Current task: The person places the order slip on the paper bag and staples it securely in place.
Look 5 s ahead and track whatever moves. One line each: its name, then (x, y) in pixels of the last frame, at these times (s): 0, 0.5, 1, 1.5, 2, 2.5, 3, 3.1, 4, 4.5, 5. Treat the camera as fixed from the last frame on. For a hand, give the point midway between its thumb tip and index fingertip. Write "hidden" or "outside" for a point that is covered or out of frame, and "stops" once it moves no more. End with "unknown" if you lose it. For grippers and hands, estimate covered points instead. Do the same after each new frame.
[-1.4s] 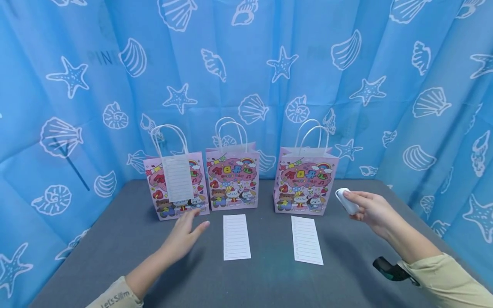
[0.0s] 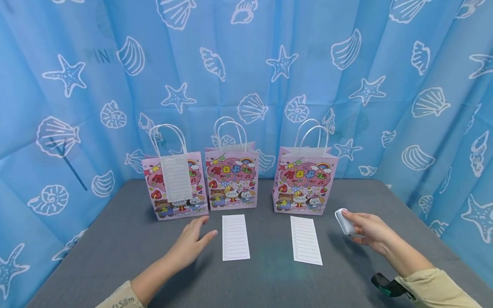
small white stapler: (344, 222) (344, 228) (343, 233) stops
left hand: (218, 225) (221, 227) (224, 230) (226, 232) (226, 232) (225, 232) (225, 232) (226, 232) (229, 228) stops
right hand: (352, 213) (351, 221) (350, 226) (349, 228) (348, 214) (324, 214) (297, 220) (292, 221) (259, 223) (250, 223) (247, 227)

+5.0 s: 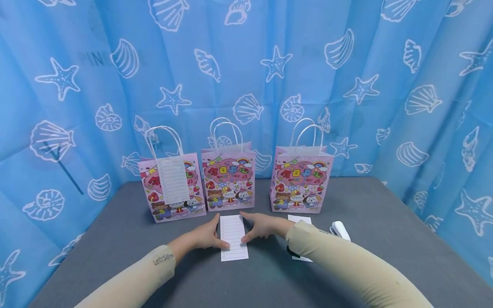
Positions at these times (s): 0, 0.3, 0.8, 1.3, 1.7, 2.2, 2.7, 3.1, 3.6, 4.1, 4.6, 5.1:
white lined order slip: (233, 238) (233, 238) (234, 238) (234, 239) (234, 240) (235, 236) (235, 232) (236, 219) (233, 211) (233, 203) (231, 190) (231, 177)
left hand: (230, 230) (230, 232) (230, 233) (229, 232) (229, 233) (228, 229) (228, 225) (228, 213) (227, 198) (226, 190) (221, 163) (224, 150)
right hand: (245, 227) (244, 228) (244, 229) (244, 231) (244, 231) (248, 212) (249, 209) (251, 199) (249, 191) (248, 183) (247, 174) (246, 164)

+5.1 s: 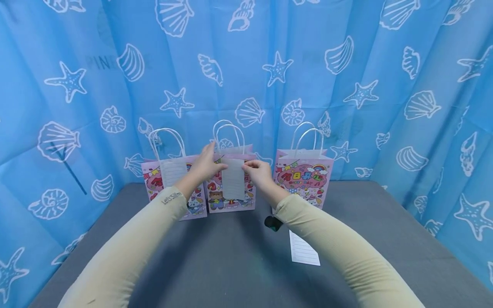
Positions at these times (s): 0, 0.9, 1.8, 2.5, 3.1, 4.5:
right hand: (247, 166) (247, 153) (246, 154) (256, 150) (299, 164) (342, 218)

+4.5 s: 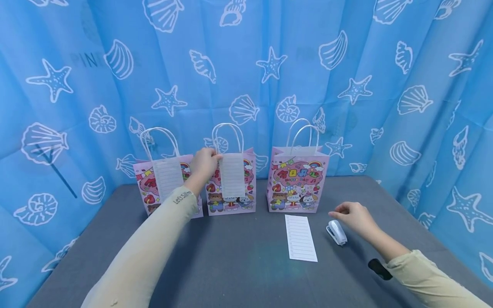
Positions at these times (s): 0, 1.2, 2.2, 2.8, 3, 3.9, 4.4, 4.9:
small white stapler: (337, 233) (333, 232) (331, 212) (324, 202) (320, 203) (301, 188) (292, 182) (282, 177)
right hand: (338, 214) (336, 233) (330, 214) (323, 202) (318, 200) (303, 183) (296, 175) (286, 172)

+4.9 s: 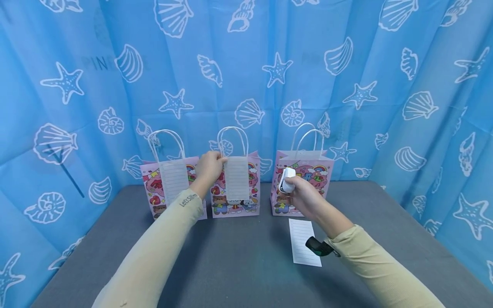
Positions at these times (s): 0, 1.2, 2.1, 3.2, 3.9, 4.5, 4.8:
small white stapler: (287, 180) (260, 158) (236, 152) (232, 155) (254, 144) (279, 155) (294, 162)
left hand: (228, 162) (229, 162) (230, 161) (230, 163) (231, 158) (217, 153) (218, 169)
right hand: (290, 176) (261, 159) (237, 154) (234, 160) (254, 144) (282, 152) (295, 158)

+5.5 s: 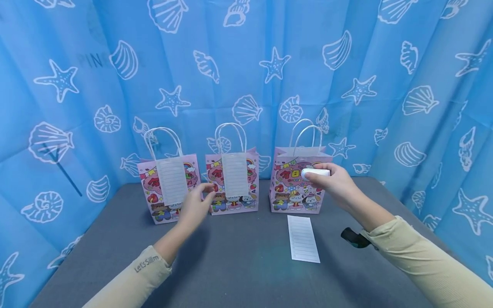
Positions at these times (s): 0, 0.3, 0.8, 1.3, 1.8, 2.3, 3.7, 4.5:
small white stapler: (315, 174) (324, 178) (339, 187) (350, 205) (349, 223) (347, 233) stops
left hand: (220, 189) (224, 195) (229, 201) (234, 208) (241, 216) (246, 221) (262, 226) (286, 229)
right hand: (314, 170) (321, 174) (338, 184) (355, 199) (356, 217) (353, 225) (351, 213) (317, 226)

